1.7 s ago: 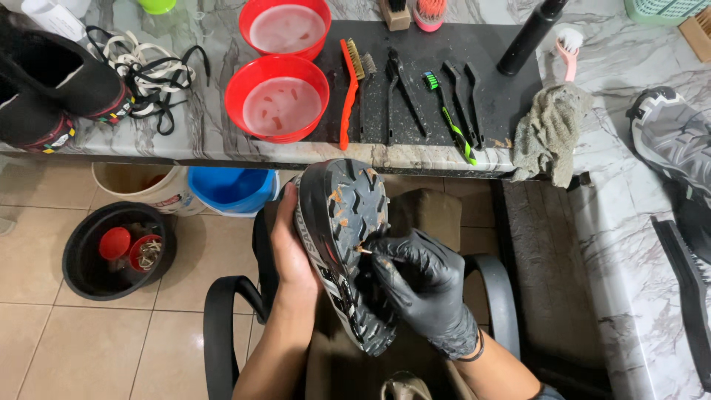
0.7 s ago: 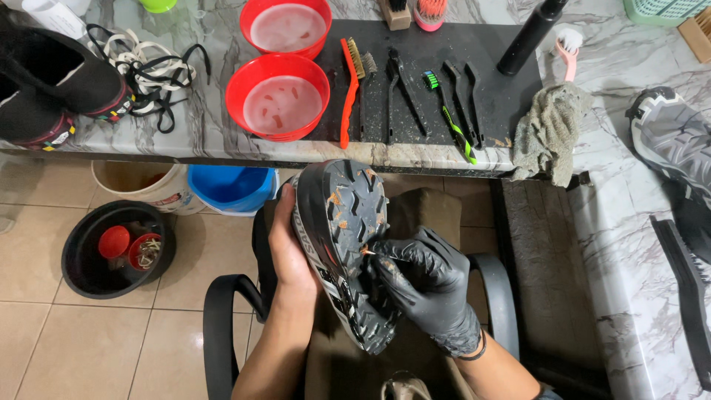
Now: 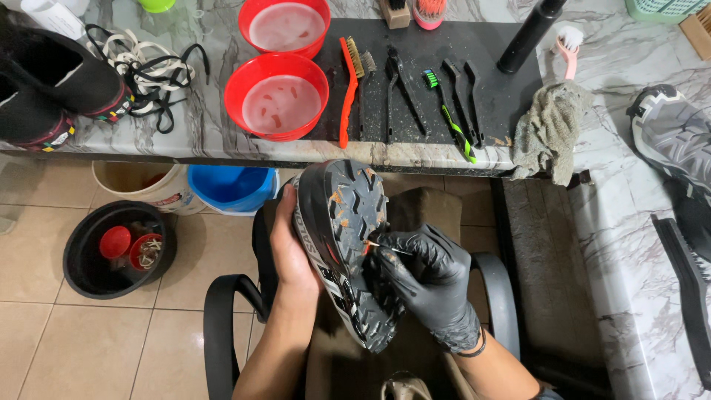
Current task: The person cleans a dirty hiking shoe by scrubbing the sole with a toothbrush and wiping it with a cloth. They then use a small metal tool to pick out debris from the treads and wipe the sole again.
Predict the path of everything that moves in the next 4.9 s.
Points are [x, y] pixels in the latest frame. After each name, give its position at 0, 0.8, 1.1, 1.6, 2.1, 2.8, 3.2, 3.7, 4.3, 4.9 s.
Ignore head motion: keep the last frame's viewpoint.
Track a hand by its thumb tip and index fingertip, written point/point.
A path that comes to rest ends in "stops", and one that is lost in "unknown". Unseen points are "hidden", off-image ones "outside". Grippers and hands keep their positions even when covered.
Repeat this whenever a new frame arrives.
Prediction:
small thin pick tool: [377, 246] [377, 239] [362, 264] [404, 176] [373, 231] [388, 256] [386, 261] [382, 260] [382, 263] [375, 266]
left hand: [290, 197]/[325, 179] [296, 186]/[322, 181] [284, 181]/[310, 173] [281, 187]/[311, 176] [276, 201]/[318, 183] [274, 219]/[317, 193] [280, 217]/[322, 193] [278, 221]/[319, 194] [287, 223]/[312, 205] [300, 227]/[317, 206]
right hand: [383, 256]/[383, 252] [385, 249]/[392, 251] [380, 261]/[390, 269] [410, 186]/[410, 190] [390, 237]/[385, 233] [402, 269]/[401, 266] [397, 272]/[393, 267] [396, 272]/[395, 267] [398, 274]/[397, 268] [391, 280]/[390, 278]

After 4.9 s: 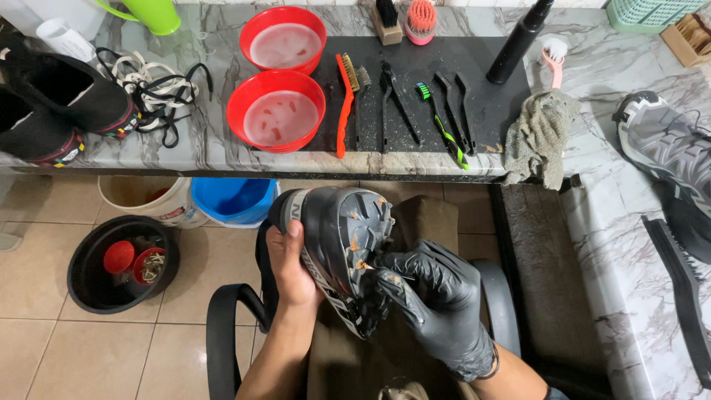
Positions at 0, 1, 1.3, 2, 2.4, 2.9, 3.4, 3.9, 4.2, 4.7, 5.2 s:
black and grey hiking shoe with muddy treads: [338, 257] [335, 255] [338, 256] [342, 257] [343, 259] [351, 260] stops
small thin pick tool: [369, 267] [370, 265] [371, 267] [381, 258] [389, 256] [386, 251] [382, 254] [383, 250] [382, 251] [381, 254] [411, 232]
left hand: [297, 232]/[314, 212] [295, 233]/[309, 214] [300, 233]/[311, 215] [304, 237]/[311, 222] [308, 235]/[316, 220] [317, 234]/[323, 225] [318, 235]/[328, 224] [315, 235]/[309, 250] [316, 233]/[315, 246] [317, 232]/[315, 250] [316, 235]/[320, 222]
right hand: [384, 280]/[384, 278] [383, 275]/[384, 276] [385, 274]/[387, 277] [394, 265]/[393, 265] [406, 262]/[402, 262] [401, 257]/[397, 257] [397, 261]/[394, 260] [395, 259]/[393, 261] [394, 258]/[392, 260] [394, 261]/[393, 256] [421, 245]/[424, 239]

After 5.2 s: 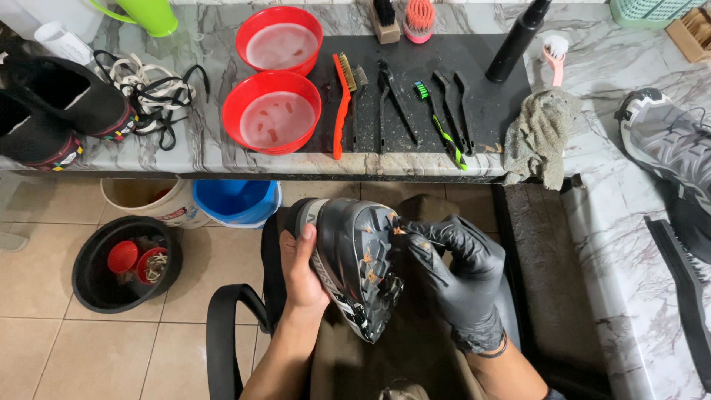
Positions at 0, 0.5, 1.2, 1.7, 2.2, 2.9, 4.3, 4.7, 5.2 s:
small thin pick tool: [403, 232] [381, 257] [383, 257] [379, 257] [377, 255] [378, 254] [378, 247] stops
left hand: [309, 235]/[314, 222] [310, 234]/[319, 221] [313, 237]/[312, 249] [313, 231]/[321, 240] [314, 231]/[328, 241] [317, 231]/[331, 234] [325, 227]/[336, 233] [327, 228]/[342, 233] [329, 228]/[336, 245]
right hand: [413, 245]/[417, 240] [396, 264]/[396, 265] [398, 269]/[396, 261] [400, 269]/[392, 256] [395, 266]/[394, 257] [390, 266]/[389, 253] [384, 256]/[383, 252] stops

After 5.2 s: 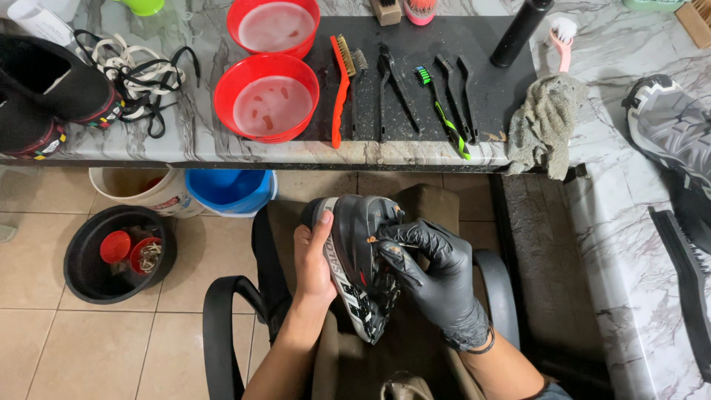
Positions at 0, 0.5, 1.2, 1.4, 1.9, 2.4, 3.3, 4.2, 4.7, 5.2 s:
small thin pick tool: [379, 240] [381, 238] [385, 232] [388, 229] [386, 230] [387, 231] [388, 231] [387, 229] [387, 229] [384, 242]
left hand: [329, 221]/[336, 238] [337, 212]/[323, 240] [337, 214]/[323, 241] [339, 214]/[323, 241] [339, 217]/[324, 243] [341, 215]/[328, 242] [341, 214]/[328, 239] [342, 214]/[328, 242] [340, 214]/[326, 242] [329, 214]/[314, 242]
right hand: [385, 250]/[384, 249] [385, 244]/[388, 244] [389, 241]/[388, 241] [392, 238]/[391, 238] [390, 240]/[389, 240] stops

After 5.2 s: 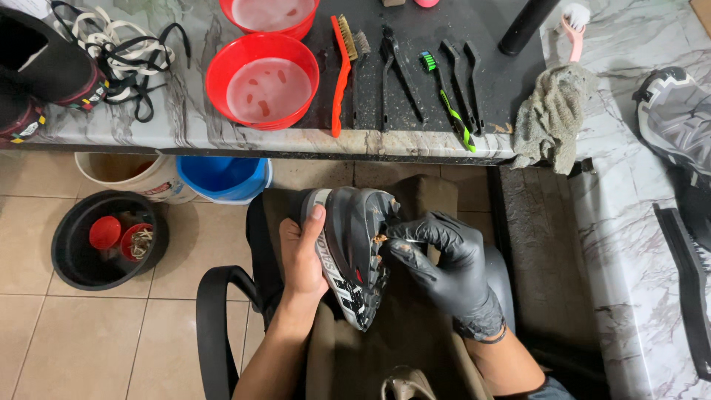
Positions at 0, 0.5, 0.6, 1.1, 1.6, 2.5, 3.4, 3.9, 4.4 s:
black and grey hiking shoe with muddy treads: [350, 253] [348, 251] [348, 251] [341, 242] [337, 252] [341, 253] [341, 254] [343, 250] [335, 236]
small thin pick tool: [388, 239] [409, 232] [403, 226] [405, 224] [401, 234] [373, 272] [400, 250] [433, 154] [416, 137]
left hand: [329, 207]/[313, 235] [328, 210]/[313, 235] [328, 207]/[312, 233] [301, 193]/[294, 217] [290, 197]/[286, 225] [300, 223]/[312, 212] [299, 217]/[303, 216] [308, 211]/[300, 236] [299, 196]/[295, 216]
right hand: [391, 238]/[395, 239] [399, 229]/[407, 241] [394, 223]/[403, 236] [395, 222]/[403, 230] [398, 241]/[405, 251] [379, 282]/[382, 282] [397, 256]/[395, 258] [442, 171]/[442, 166] [426, 156]/[428, 155]

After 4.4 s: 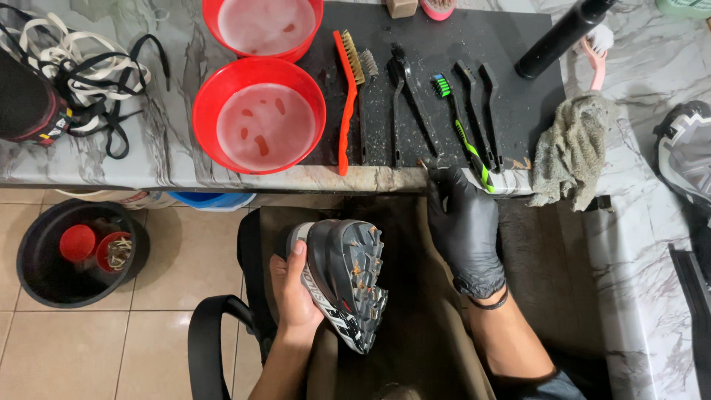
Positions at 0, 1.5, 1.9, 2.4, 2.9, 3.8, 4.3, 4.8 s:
black and grey hiking shoe with muddy treads: [341, 281] [353, 316] [359, 331] [372, 337] [373, 327] [372, 324] stops
small thin pick tool: [425, 168] [416, 200] [420, 215] [442, 268] [438, 286] [424, 283] [419, 278] [414, 272]
left hand: [301, 238]/[297, 259] [307, 270]/[301, 295] [313, 273]/[306, 303] [329, 275]/[324, 303] [335, 265]/[331, 290] [334, 265]/[328, 290] stops
right hand: [437, 188]/[439, 188] [429, 215]/[428, 210] [427, 227]/[424, 225] [436, 275]/[435, 266] [453, 303]/[456, 290] [424, 294]/[426, 286] [420, 289]/[421, 281] [418, 285]/[416, 274]

